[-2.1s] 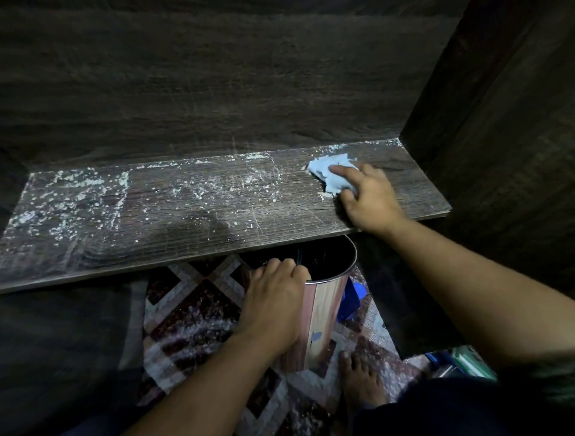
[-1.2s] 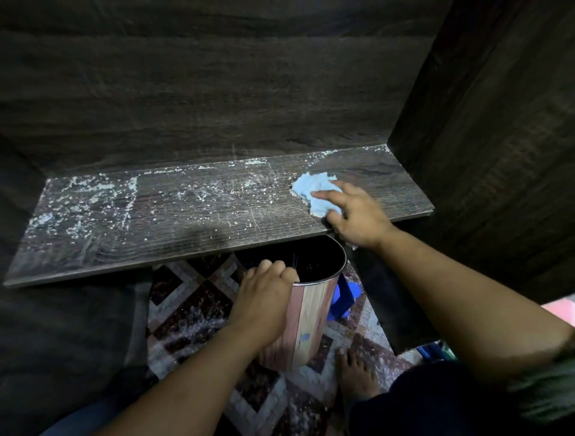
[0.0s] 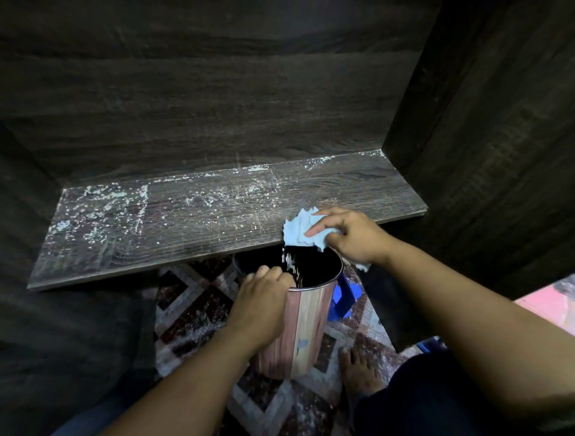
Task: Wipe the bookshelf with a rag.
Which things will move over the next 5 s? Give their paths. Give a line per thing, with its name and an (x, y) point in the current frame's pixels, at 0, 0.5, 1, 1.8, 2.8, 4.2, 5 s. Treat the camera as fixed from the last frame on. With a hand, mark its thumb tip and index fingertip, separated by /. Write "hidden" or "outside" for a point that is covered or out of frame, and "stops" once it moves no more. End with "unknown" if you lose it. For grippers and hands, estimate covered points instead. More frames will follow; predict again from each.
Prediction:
light blue rag: (307, 230) (318, 157) (315, 203) (321, 186) (321, 204) (330, 184) (304, 203)
wood-patterned trash bin: (295, 306) (296, 292) (296, 292) (297, 292) (301, 299) (297, 293) (291, 294)
left hand: (279, 293)/(294, 284) (283, 285)/(296, 270) (286, 288)/(297, 270) (286, 286)/(296, 273) (285, 295)/(300, 282) (282, 289)/(293, 276) (279, 287)/(291, 268)
right hand: (326, 236)/(305, 235) (318, 170)/(316, 153) (327, 214)/(314, 206) (330, 191)/(315, 182) (337, 218)/(319, 203) (342, 200)/(328, 182) (316, 215)/(304, 204)

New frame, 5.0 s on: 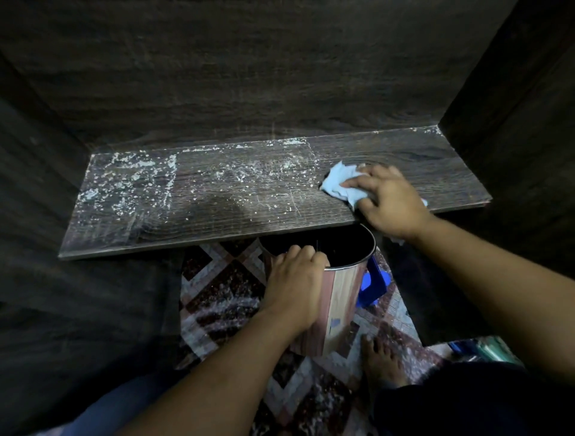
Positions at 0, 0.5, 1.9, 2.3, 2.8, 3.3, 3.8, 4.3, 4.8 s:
light blue rag: (346, 184) (431, 129) (428, 125) (385, 140) (379, 131) (417, 128) (419, 132) (434, 136) (379, 162)
wood-patterned trash bin: (325, 284) (332, 281) (339, 279) (338, 278) (337, 278) (338, 280) (340, 279) (339, 279) (340, 289)
left hand: (313, 276)/(327, 256) (321, 271)/(334, 255) (324, 269)/(338, 254) (321, 274)/(335, 259) (321, 272)/(335, 257) (318, 276)/(335, 258) (317, 286)/(333, 267) (327, 274)/(339, 260) (325, 287)/(339, 273)
right hand: (360, 199)/(345, 185) (421, 142)/(434, 124) (433, 136)/(431, 121) (388, 143)/(379, 134) (378, 149)/(372, 131) (413, 139)/(418, 121) (412, 139)/(415, 126) (431, 153)/(433, 140) (392, 175)/(375, 159)

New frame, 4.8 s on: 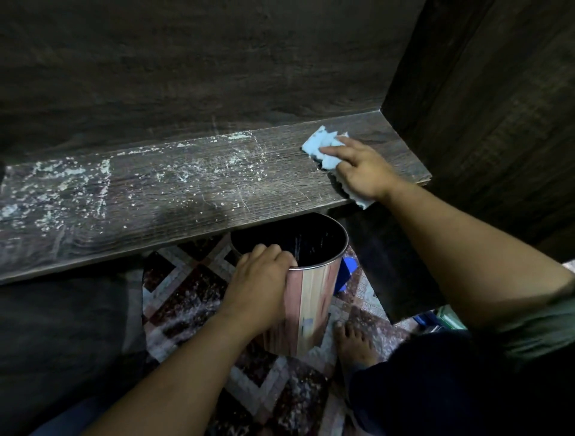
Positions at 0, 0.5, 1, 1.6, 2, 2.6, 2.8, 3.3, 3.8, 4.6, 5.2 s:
light blue rag: (325, 150) (302, 203) (330, 167) (313, 174) (306, 201) (312, 171) (378, 131) (323, 155) (341, 118) (280, 137) (283, 140)
left hand: (281, 281)/(294, 265) (279, 278)/(295, 266) (285, 276)/(297, 265) (279, 282)/(283, 271) (280, 277)/(290, 260) (285, 274)/(292, 263) (284, 275)/(293, 264) (291, 261)/(294, 258) (282, 267)/(292, 254) (280, 266)/(292, 250) (277, 265)/(288, 247)
right hand: (339, 162)/(322, 148) (323, 214)/(296, 200) (329, 191)/(332, 161) (332, 196)/(306, 172) (322, 214)/(300, 195) (322, 195)/(315, 168) (370, 158)/(377, 134) (334, 170)/(324, 149) (333, 131)/(341, 112) (292, 148)/(278, 135) (283, 149)/(268, 135)

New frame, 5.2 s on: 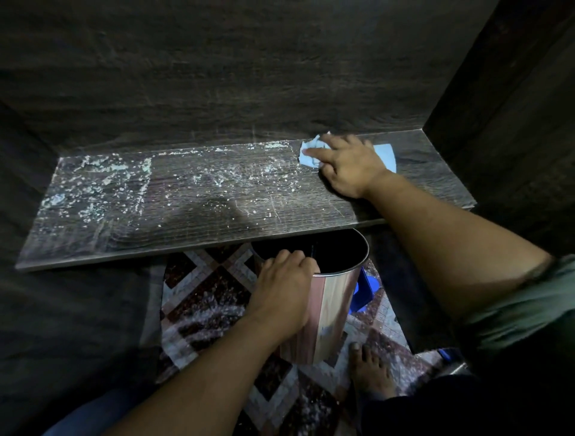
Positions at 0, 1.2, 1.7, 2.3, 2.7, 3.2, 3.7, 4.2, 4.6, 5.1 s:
light blue rag: (320, 152) (305, 162) (386, 154) (314, 200) (349, 178) (379, 174) (358, 188) (367, 142) (393, 134) (341, 136)
wood-patterned trash bin: (316, 290) (289, 298) (291, 302) (294, 315) (297, 318) (309, 307) (327, 289) (325, 284) (323, 284) (314, 285)
left hand: (304, 280)/(317, 262) (278, 286)/(293, 271) (280, 288)/(295, 274) (281, 298)/(297, 291) (288, 301)/(301, 296) (295, 292)/(307, 286) (315, 276)/(330, 268) (308, 278)/(320, 265) (309, 276)/(320, 264) (302, 276)/(315, 261)
right hand: (320, 162)/(305, 146) (308, 165)/(296, 159) (379, 157)/(383, 145) (324, 222)/(306, 195) (365, 195)/(345, 170) (393, 187)/(377, 162) (373, 206)/(355, 183) (360, 158)/(360, 138) (381, 146)/(392, 126) (346, 151)/(341, 130)

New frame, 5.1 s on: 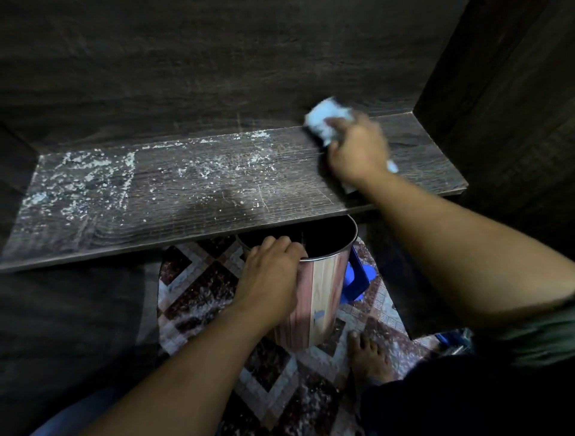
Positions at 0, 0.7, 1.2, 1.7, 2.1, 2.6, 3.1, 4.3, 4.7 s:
light blue rag: (327, 121) (279, 116) (282, 131) (310, 145) (305, 142) (283, 197) (338, 152) (314, 210) (363, 90)
wood-patterned trash bin: (305, 274) (279, 283) (270, 287) (268, 295) (272, 297) (277, 305) (276, 307) (283, 299) (294, 284)
left hand: (292, 266)/(305, 250) (269, 274)/(278, 262) (259, 278)/(274, 259) (257, 282)/(274, 265) (259, 288)/(275, 270) (265, 291)/(281, 279) (260, 292)/(280, 277) (269, 286)/(285, 275) (281, 267)/(297, 257)
right hand: (333, 137)/(328, 116) (301, 143)/(286, 115) (283, 141)/(277, 127) (321, 160)/(308, 146) (310, 156)/(302, 138) (307, 214)/(276, 201) (352, 171)/(337, 147) (332, 222)/(310, 204) (356, 126)/(364, 91)

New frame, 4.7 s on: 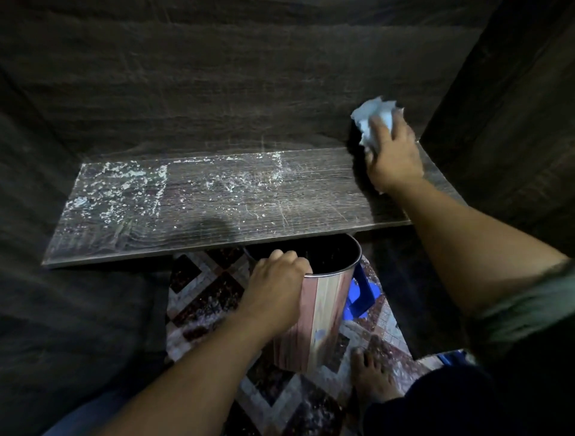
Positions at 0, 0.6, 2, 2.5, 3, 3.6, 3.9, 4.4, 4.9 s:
light blue rag: (375, 121) (335, 167) (318, 176) (333, 205) (343, 199) (343, 199) (352, 201) (352, 186) (288, 148)
wood-patterned trash bin: (309, 293) (311, 292) (295, 301) (294, 313) (303, 305) (339, 292) (359, 287) (357, 296) (345, 294)
left hand: (297, 277)/(312, 268) (298, 282)/(312, 267) (288, 287)/(302, 274) (284, 295)/(299, 287) (291, 288)/(309, 278) (312, 271)/(315, 258) (325, 197)/(322, 180) (347, 193)/(347, 165) (283, 159)/(281, 144)
right hand: (368, 153)/(376, 122) (343, 172)/(333, 161) (329, 196)/(315, 179) (360, 218)/(335, 206) (350, 272)/(328, 221) (359, 297)/(354, 291) (376, 293)/(370, 287) (370, 292)/(357, 290) (358, 297)/(365, 295)

